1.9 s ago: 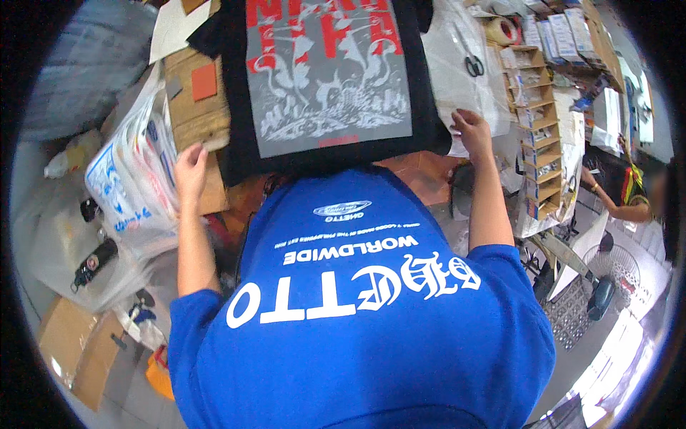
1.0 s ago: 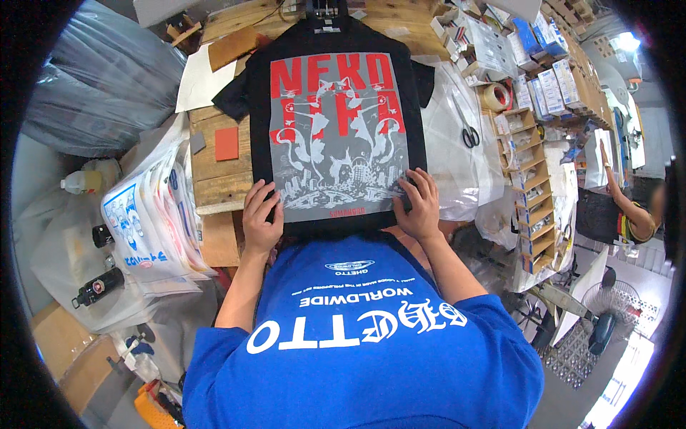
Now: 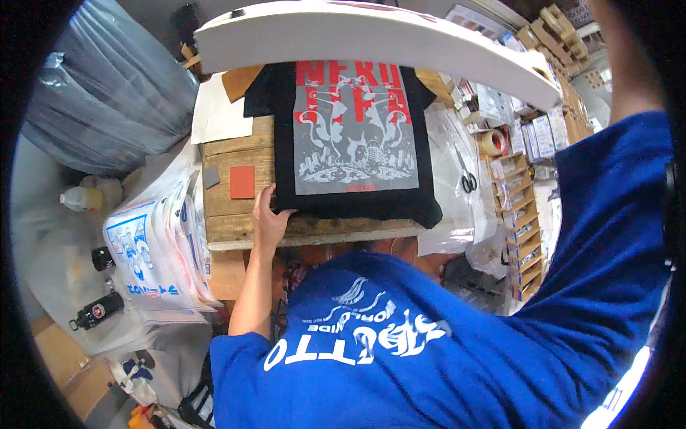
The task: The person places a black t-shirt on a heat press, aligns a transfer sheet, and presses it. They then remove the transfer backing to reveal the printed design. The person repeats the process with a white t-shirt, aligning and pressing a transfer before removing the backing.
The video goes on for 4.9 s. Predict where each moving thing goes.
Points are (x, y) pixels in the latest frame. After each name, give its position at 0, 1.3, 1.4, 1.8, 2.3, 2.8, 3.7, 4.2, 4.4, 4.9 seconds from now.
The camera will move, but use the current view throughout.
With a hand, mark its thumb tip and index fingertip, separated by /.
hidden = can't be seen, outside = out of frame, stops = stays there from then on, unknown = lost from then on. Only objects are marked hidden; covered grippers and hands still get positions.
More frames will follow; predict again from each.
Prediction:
red and white heat press top with lever: hidden (386, 81) (418, 132) (413, 176) outside stops
translucent transfer backing film: hidden outside outside outside outside outside outside (417, 428) outside outside
left hand: (292, 210)/(274, 185) (406, 187)/(424, 160) (400, 168)/(418, 138) (401, 145)/(393, 111) (441, 337)/(453, 335) (403, 416)/(415, 420) (400, 416)/(413, 419) (396, 415)/(410, 417) (396, 415)/(409, 417) (442, 368)/(452, 364)

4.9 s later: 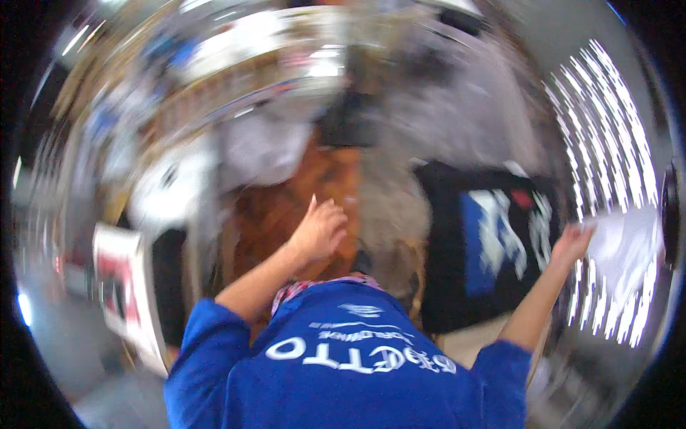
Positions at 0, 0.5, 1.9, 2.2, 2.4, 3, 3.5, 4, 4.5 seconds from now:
black t-shirt with red and grey cat print: (168, 281) (168, 281) (168, 281) (168, 281) (168, 281) (168, 281) (168, 281) (189, 272) (186, 279)
red and white heat press top with lever: (121, 290) (103, 286) (120, 268) (121, 268) (121, 266) (99, 285) (98, 300) (72, 298) (72, 298)
translucent transfer backing film: (624, 247) (169, 106) (153, 194) stops
black-handled scissors: (168, 178) (168, 178) (167, 162) (166, 123) (154, 125) (160, 124) stops
left hand: (337, 234)/(340, 218) (133, 282)/(119, 289) (142, 311)/(138, 309) (142, 311)/(139, 310) (145, 311)/(141, 313) (145, 293)/(142, 291) (120, 296)/(112, 291) (170, 337)/(175, 322) (203, 350)/(209, 344)
right hand: (591, 225)/(588, 219) (174, 142)/(174, 104) (177, 172)/(176, 167) (172, 130)/(170, 117) (151, 137)/(151, 125) (130, 318)/(118, 326) (110, 316)/(92, 323) (124, 175)/(130, 167) (185, 219)/(195, 210)

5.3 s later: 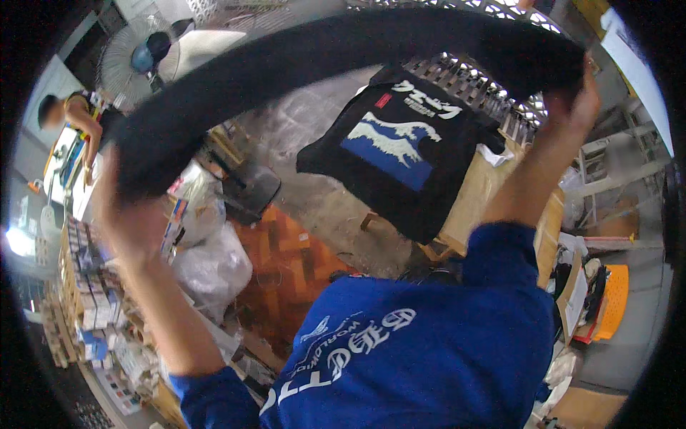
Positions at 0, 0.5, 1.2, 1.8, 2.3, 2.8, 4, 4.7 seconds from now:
black t-shirt with red and grey cat print: (338, 48) (409, 143) hidden hidden hidden hidden hidden hidden
white t-shirt: hidden hidden hidden outside outside outside (339, 417) (310, 400)
left hand: (109, 183)/(122, 155) (310, 154)/(300, 146) outside outside outside outside (425, 424)/(423, 422) (335, 410)/(338, 417)
right hand: (571, 55)/(555, 39) (468, 206)/(479, 200) (304, 385)/(298, 384) outside outside (344, 428)/outside (319, 406)/(323, 409) (249, 360)/(251, 367)

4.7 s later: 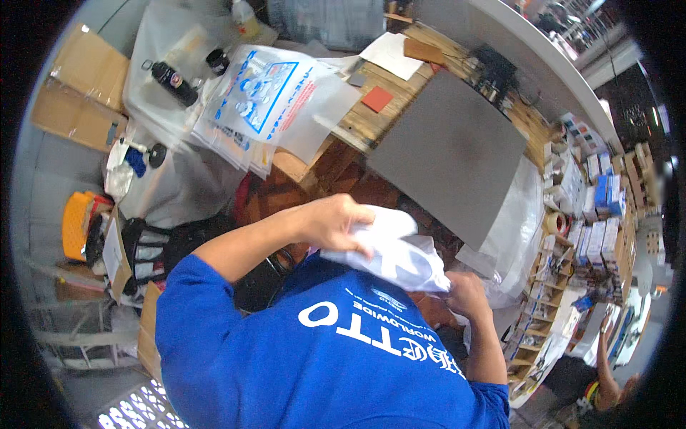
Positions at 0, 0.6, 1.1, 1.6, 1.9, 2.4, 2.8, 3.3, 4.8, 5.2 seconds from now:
white t-shirt: (388, 249) (403, 237) (454, 152) (442, 159) (442, 159) (432, 184) (435, 173) (438, 176) (432, 183) (427, 184)
small red rectangular pad: (376, 100) (376, 100) (376, 100) (376, 100) (376, 100) (376, 100) (377, 99) (482, 110) hidden hidden
left hand: (360, 256)/(357, 236) (316, 176)/(320, 161) (397, 75)/(396, 66) (378, 95)/(386, 104) (375, 104)/(374, 108) (344, 146)/(343, 148) (372, 103)/(364, 95) (472, 103)/(478, 101) (443, 151)/(458, 135) (428, 134)/(449, 122)
right hand: (449, 287)/(448, 278) (496, 306)/(501, 299) (532, 193)/(536, 204) (504, 208)/(492, 210) (504, 222)/(500, 226) (494, 258)/(492, 263) (489, 166)/(495, 161) (476, 146)/(480, 141) (464, 157)/(475, 147) (527, 292)/(525, 293)

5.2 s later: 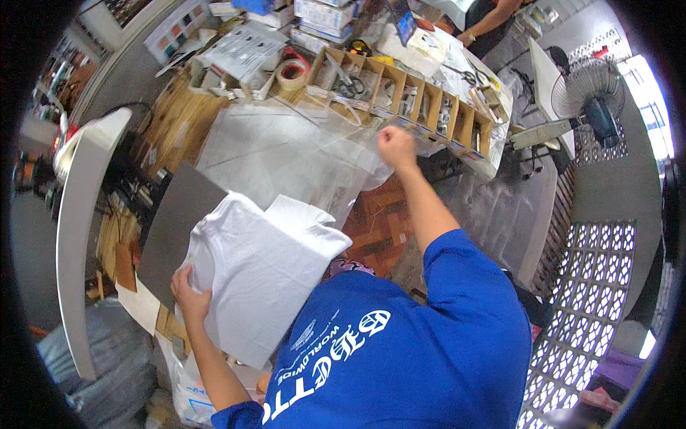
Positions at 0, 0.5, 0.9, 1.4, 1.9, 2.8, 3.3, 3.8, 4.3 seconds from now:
white t-shirt: (257, 273) (252, 283) (253, 279) (258, 281) (238, 289) stops
small neck label transfer: hidden hidden hidden hidden (283, 268) (205, 263) (203, 263) (202, 262) (194, 255)
left hand: (207, 291)/(188, 268) (199, 303)/(182, 278) (199, 304)/(183, 279) (204, 303)/(185, 277) (260, 287)/(251, 279) (217, 283)/(208, 274) (212, 282)/(202, 271) (213, 282)/(203, 272) (204, 275)/(195, 267)
right hand: (381, 133)/(381, 134) (411, 87)/(410, 86) (385, 87)/(384, 86) (397, 78)/(399, 75) (285, 272)/(283, 272) (220, 263)/(212, 248) (226, 276)/(211, 257) (226, 276)/(212, 257) (216, 268)/(201, 250)

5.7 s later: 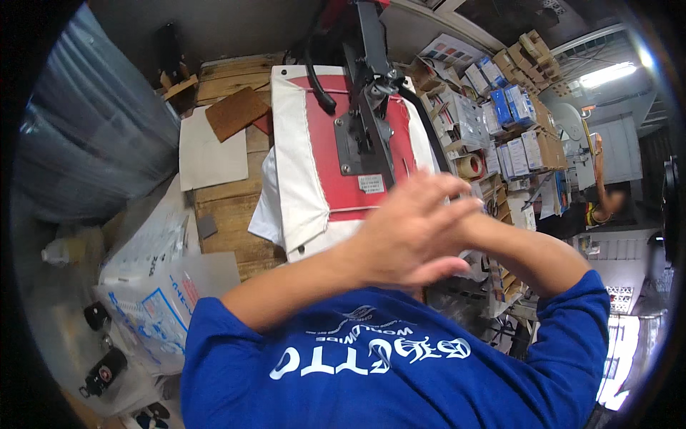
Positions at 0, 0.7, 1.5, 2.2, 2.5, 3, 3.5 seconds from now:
red and white heat press top with lever: (348, 156) (359, 155) (364, 159) (359, 143) (358, 142) (352, 141) (357, 146)
left hand: (443, 262)/(453, 201) (523, 337)/(535, 327) (574, 346)/(590, 344) (462, 227)/(459, 222) (466, 220)/(464, 214) (463, 217)/(460, 212) (457, 207)/(453, 202)
right hand: (403, 257)/(403, 245) (368, 231)/(368, 222) (361, 232)/(360, 225) (339, 215)/(337, 201) (339, 212)/(335, 195) (338, 219)/(335, 200) (334, 230)/(330, 211)

